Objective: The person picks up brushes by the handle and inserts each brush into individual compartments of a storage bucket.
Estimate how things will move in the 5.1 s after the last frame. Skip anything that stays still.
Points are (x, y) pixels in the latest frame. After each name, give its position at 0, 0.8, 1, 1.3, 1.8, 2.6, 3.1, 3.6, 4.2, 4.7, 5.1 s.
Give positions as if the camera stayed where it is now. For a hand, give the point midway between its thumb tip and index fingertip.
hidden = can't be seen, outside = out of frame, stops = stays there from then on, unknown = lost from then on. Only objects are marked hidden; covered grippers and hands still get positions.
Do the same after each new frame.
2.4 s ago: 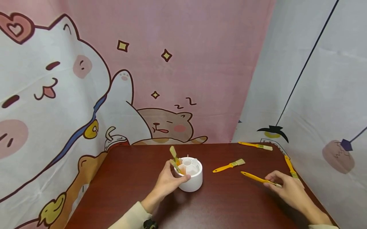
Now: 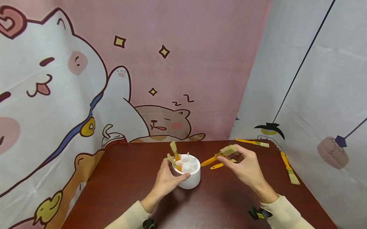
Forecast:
yellow-handled paintbrush: (218, 156) (204, 157) (201, 157) (196, 159) (192, 161) (187, 164) (186, 166) (184, 168) (182, 170) stops
right hand: (224, 156) (209, 159) (205, 159) (200, 162) (195, 164) (191, 165) (190, 167) (189, 170) (190, 172) (191, 171) (194, 171)

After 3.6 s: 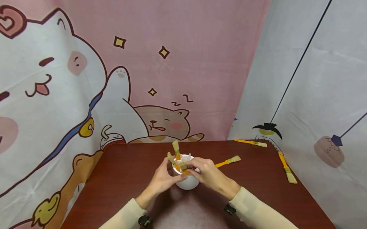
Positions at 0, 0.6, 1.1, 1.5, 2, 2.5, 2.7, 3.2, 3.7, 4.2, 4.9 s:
yellow-handled paintbrush: (184, 168) (182, 170) (182, 169) (181, 169) (180, 169) (178, 168) (178, 168) (177, 166) stops
right hand: (189, 170) (190, 172) (191, 171) (194, 170) (199, 170) (206, 167) (209, 166) (219, 161) (226, 159) (230, 161) (230, 162)

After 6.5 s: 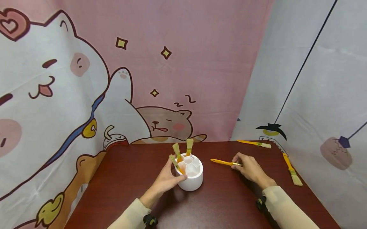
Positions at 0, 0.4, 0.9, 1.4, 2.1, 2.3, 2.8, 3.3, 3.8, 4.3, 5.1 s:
yellow-handled paintbrush: (230, 163) (230, 162) (230, 160) (227, 158) (223, 156) (222, 155) (222, 154) (217, 155) (210, 159) (207, 160) (201, 162)
right hand: (237, 165) (236, 164) (235, 160) (231, 158) (229, 155) (227, 153) (225, 152) (220, 154) (214, 157) (209, 158) (203, 160)

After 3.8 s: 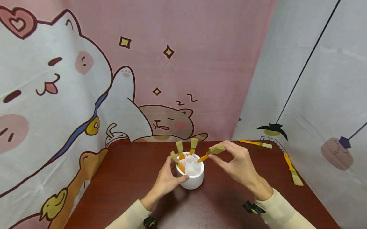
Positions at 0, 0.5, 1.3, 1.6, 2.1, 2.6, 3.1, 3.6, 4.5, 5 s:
yellow-handled paintbrush: (210, 153) (206, 154) (200, 156) (199, 157) (197, 158) (196, 158) (194, 159) (193, 162) (190, 170) (189, 171)
right hand: (214, 155) (209, 156) (203, 158) (201, 159) (201, 159) (200, 159) (198, 161) (197, 165) (195, 172) (194, 173)

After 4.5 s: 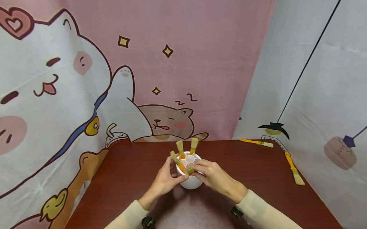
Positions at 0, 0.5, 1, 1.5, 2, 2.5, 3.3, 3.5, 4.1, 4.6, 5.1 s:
yellow-handled paintbrush: (178, 162) (178, 162) (178, 162) (177, 161) (177, 158) (177, 157) (178, 154) (179, 153) stops
yellow-handled paintbrush: (190, 170) (189, 171) (189, 171) (187, 171) (182, 168) (180, 168) (178, 167) stops
yellow-handled paintbrush: (294, 169) (294, 169) (294, 169) (294, 169) (294, 169) (294, 169) (294, 169) (294, 169) (286, 157) (284, 157) (271, 160)
right hand: (195, 172) (194, 173) (196, 173) (204, 173) (218, 167) (236, 159) (272, 161) (279, 162) (286, 164) (288, 166) (279, 166)

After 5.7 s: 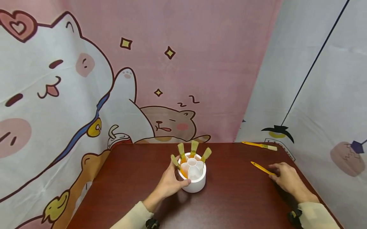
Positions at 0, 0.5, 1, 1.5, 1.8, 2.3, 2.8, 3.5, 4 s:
yellow-handled paintbrush: (268, 172) (271, 173) (268, 173) (261, 171) (259, 171) (253, 169) (252, 167) (234, 166) (225, 167)
right hand: (274, 172) (278, 176) (276, 173) (268, 169) (265, 167) (260, 166) (255, 163) (243, 162) (234, 164)

